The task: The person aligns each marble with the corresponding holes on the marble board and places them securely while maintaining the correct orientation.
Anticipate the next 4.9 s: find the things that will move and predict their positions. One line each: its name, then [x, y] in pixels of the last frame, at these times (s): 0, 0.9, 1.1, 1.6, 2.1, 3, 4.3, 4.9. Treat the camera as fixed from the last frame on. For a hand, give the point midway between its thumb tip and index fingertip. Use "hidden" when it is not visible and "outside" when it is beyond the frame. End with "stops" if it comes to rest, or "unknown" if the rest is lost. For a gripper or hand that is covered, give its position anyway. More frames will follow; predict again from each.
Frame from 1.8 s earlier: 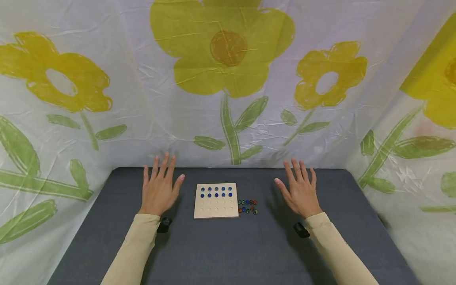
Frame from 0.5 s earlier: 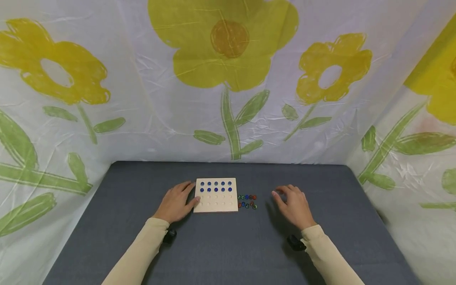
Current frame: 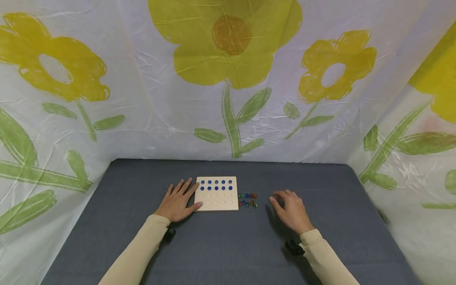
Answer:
yellow-green glass marble: [255, 205] [255, 205] [255, 205] [255, 205] [255, 205] [255, 205] [256, 204] [245, 199]
right hand: [267, 197] [259, 198] [256, 199] [254, 204] [252, 205] [251, 206] [251, 205] [241, 201]

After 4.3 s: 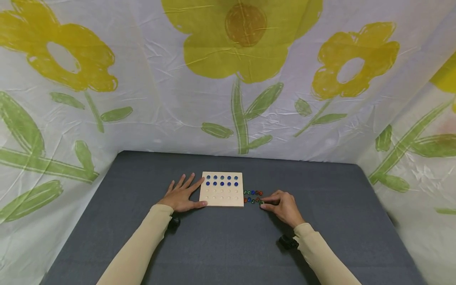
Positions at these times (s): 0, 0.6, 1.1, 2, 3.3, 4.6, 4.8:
yellow-green glass marble: [261, 202] [251, 197] [240, 194] [225, 192] [210, 188] stops
right hand: [257, 202] [247, 198] [237, 195] [221, 192] [206, 188] stops

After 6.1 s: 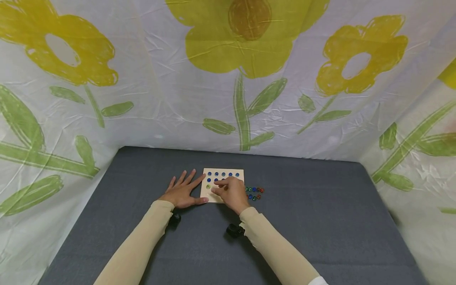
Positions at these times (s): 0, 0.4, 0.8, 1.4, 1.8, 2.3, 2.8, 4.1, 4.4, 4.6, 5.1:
amber-red glass marble: [259, 197] [259, 197] [259, 197] [259, 197] [259, 197] [259, 197] [259, 197] [258, 198] [257, 198] [254, 196] [239, 193]
right hand: [209, 185] [216, 186] [223, 187] [237, 191] [247, 195] [255, 196] [254, 196] [255, 200] [253, 200] [249, 198] [234, 193]

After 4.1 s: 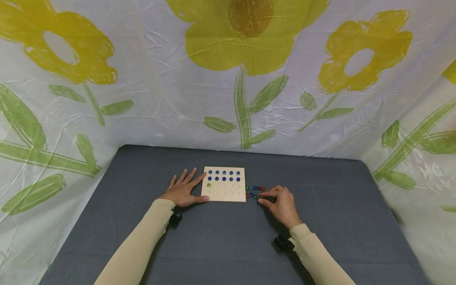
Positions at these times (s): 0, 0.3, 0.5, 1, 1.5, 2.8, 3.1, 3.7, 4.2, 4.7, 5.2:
amber-red glass marble: [259, 196] [258, 196] [255, 195] [240, 192] [227, 189] [217, 185] stops
right hand: [255, 198] [254, 198] [250, 196] [235, 192] [223, 189] [212, 185] stops

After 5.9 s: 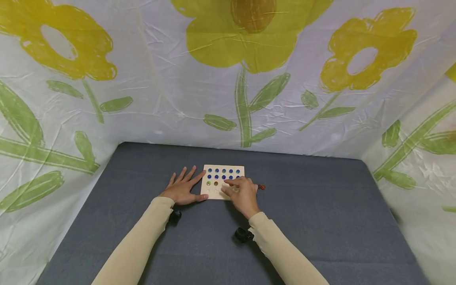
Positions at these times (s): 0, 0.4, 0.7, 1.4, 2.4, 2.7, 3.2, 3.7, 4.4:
right hand: [219, 184] [224, 184] [228, 184] [243, 187] [250, 194] stops

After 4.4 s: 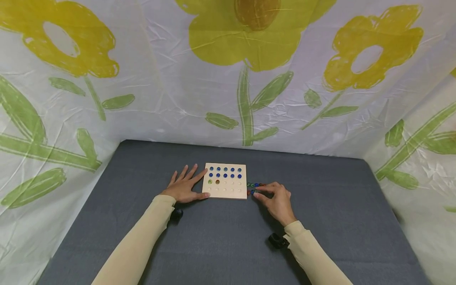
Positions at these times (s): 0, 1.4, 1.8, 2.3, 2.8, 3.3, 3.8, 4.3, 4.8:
green glass marble: [255, 191] [235, 186] [230, 184] [227, 182] stops
right hand: [250, 192] [230, 187] [226, 184] [222, 182] stops

